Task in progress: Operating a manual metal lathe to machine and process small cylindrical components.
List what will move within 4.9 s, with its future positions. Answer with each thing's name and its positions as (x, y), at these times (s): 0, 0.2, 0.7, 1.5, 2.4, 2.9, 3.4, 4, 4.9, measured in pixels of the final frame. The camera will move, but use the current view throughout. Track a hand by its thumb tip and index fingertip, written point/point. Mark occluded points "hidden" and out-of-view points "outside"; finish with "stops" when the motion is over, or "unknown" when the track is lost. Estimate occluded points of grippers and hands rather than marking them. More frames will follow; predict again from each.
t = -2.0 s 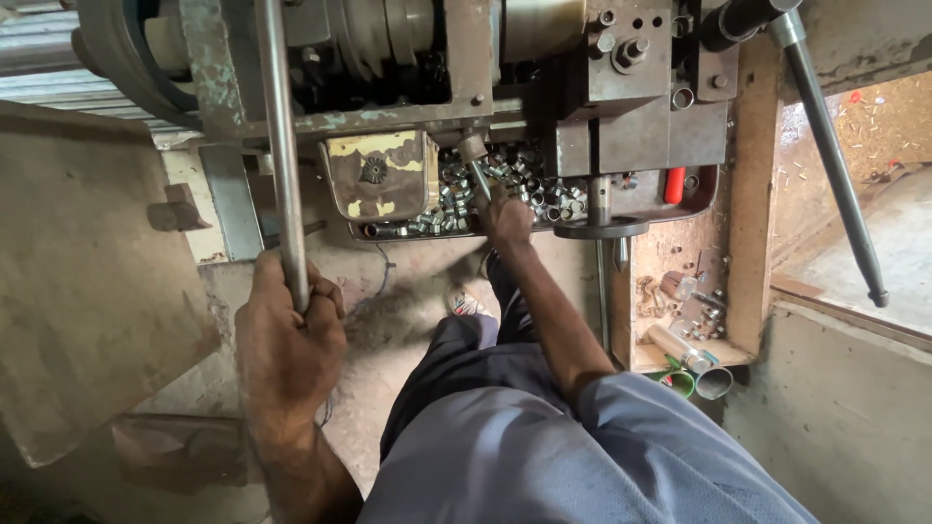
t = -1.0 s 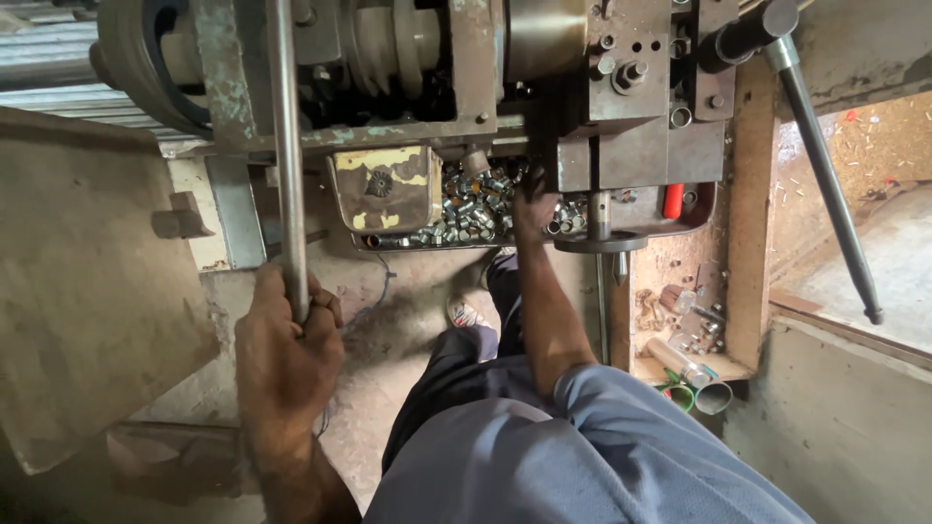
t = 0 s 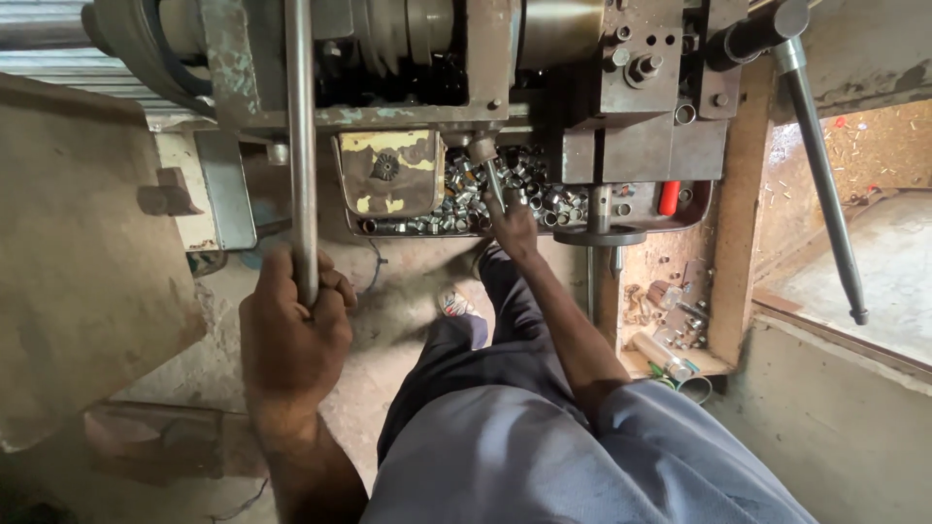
long steel lever with ball knob: (301, 146) (306, 150) (298, 61) stops
short steel tube: (495, 192) (506, 188) (514, 230) (582, 269) (591, 261) (596, 263) (603, 268) (604, 259) (652, 216)
left hand: (320, 285)/(323, 269) (325, 282)/(326, 255) (313, 297)/(321, 291) (541, 271)/(535, 242) (554, 252)/(551, 224) (557, 252)/(552, 229) (567, 260)/(563, 243) (568, 251)/(563, 233) (496, 181)/(484, 178)
right hand: (491, 199)/(490, 190) (509, 197)/(501, 206) (534, 264)/(517, 275) (612, 299)/(604, 283) (616, 285)/(642, 275) (622, 286)/(652, 286) (624, 294)/(661, 291) (620, 287)/(647, 277) (649, 232)/(635, 250)

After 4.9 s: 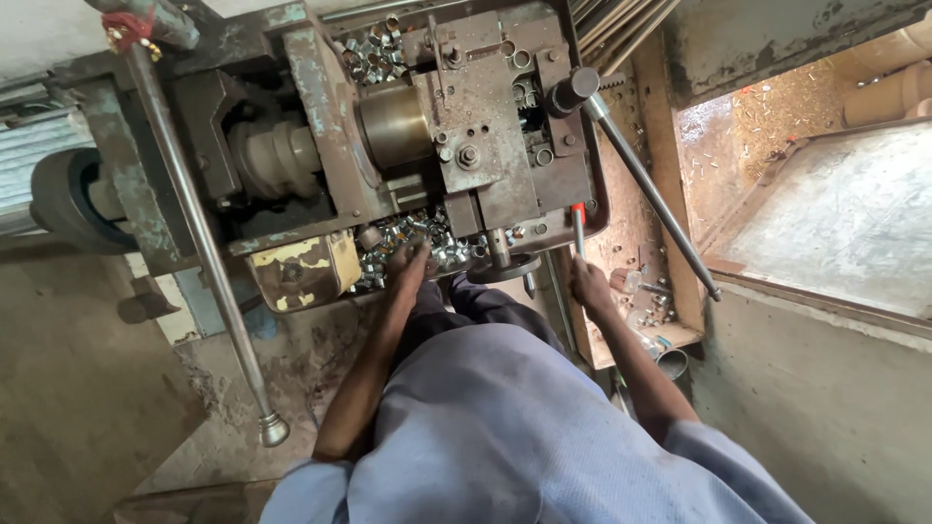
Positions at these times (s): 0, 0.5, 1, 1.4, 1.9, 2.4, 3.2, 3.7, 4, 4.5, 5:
long steel lever with ball knob: (200, 237) (200, 237) (200, 237) (186, 226) (187, 227) (183, 225) (183, 222) (184, 231) stops
short steel tube: (580, 239) (567, 218) (560, 217) (560, 230) stops
small metal ring: (543, 156) (543, 156) (543, 156) (543, 156) (543, 156) (527, 144) hidden hidden hidden hidden hidden
left hand: (429, 243)/(421, 239) (371, 308)/(364, 300) (127, 397)/(164, 361) (243, 365)/(193, 362) (246, 353)/(223, 348) (250, 350)/(222, 340) (254, 350)/(223, 342) (254, 356)/(225, 347) (261, 354)/(232, 346) (272, 353)/(244, 343) (268, 351)/(242, 342)
right hand: (578, 255)/(571, 272) (558, 215)/(572, 221) (559, 221)/(581, 201) (581, 219)/(585, 216) (538, 181)/(534, 165) (520, 152)/(522, 147) (559, 155)/(555, 157) (620, 59)/(588, 61) (607, 48)/(562, 53) (615, 69)/(578, 58) (528, 140)/(526, 128)

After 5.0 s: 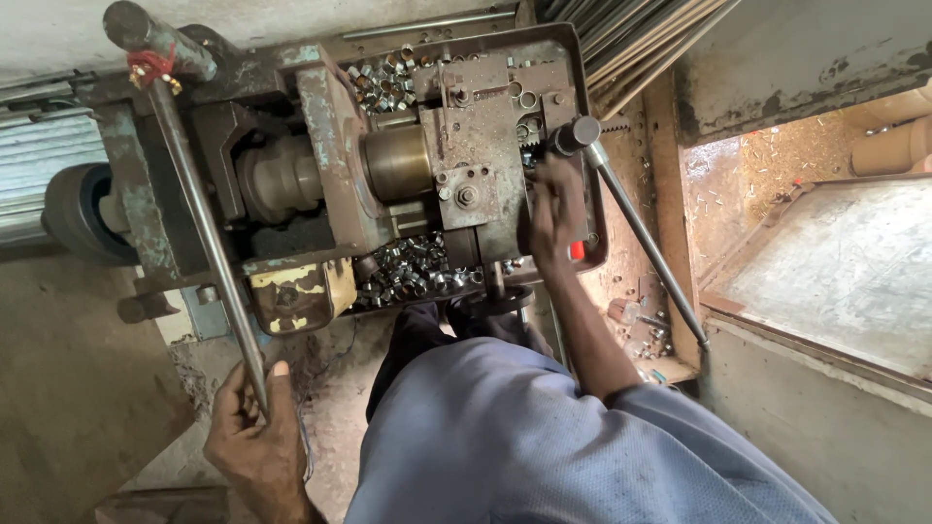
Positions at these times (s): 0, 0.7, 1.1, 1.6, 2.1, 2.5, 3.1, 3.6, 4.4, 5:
long steel lever with ball knob: (213, 255) (213, 249) (214, 250) (217, 247) (214, 250) (223, 256) (229, 243) (269, 234) (247, 238) (214, 249)
left hand: (281, 373)/(255, 362) (285, 369)/(260, 357) (288, 368)/(264, 354) (288, 367)/(262, 354) (287, 370)/(260, 355) (285, 374)/(251, 358) (247, 368)/(220, 361) (277, 376)/(260, 332) (274, 378)/(255, 310) (247, 416)/(268, 350)
right hand: (546, 179)/(545, 167) (504, 153)/(533, 121) (511, 137)/(526, 112) (510, 167)/(528, 145) (557, 202)/(548, 181) (505, 278)/(497, 278) (408, 231)/(415, 226) (435, 216)/(438, 209) (450, 354)/(461, 343) (504, 368)/(512, 366)

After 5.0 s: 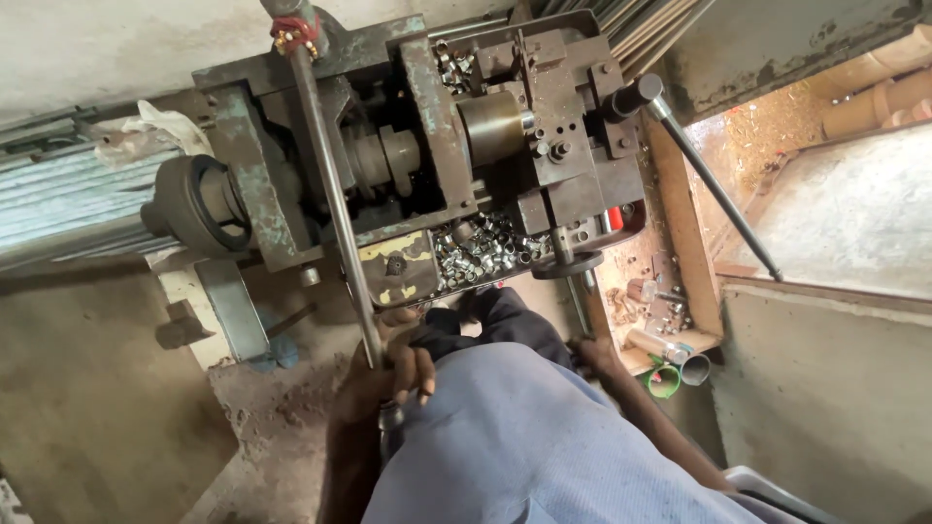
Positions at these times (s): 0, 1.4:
long steel lever with ball knob: (339, 226) (263, 251)
left hand: (407, 378)/(412, 314) (185, 460)/(147, 480)
right hand: (570, 339)/(574, 339) (556, 286)/(543, 277)

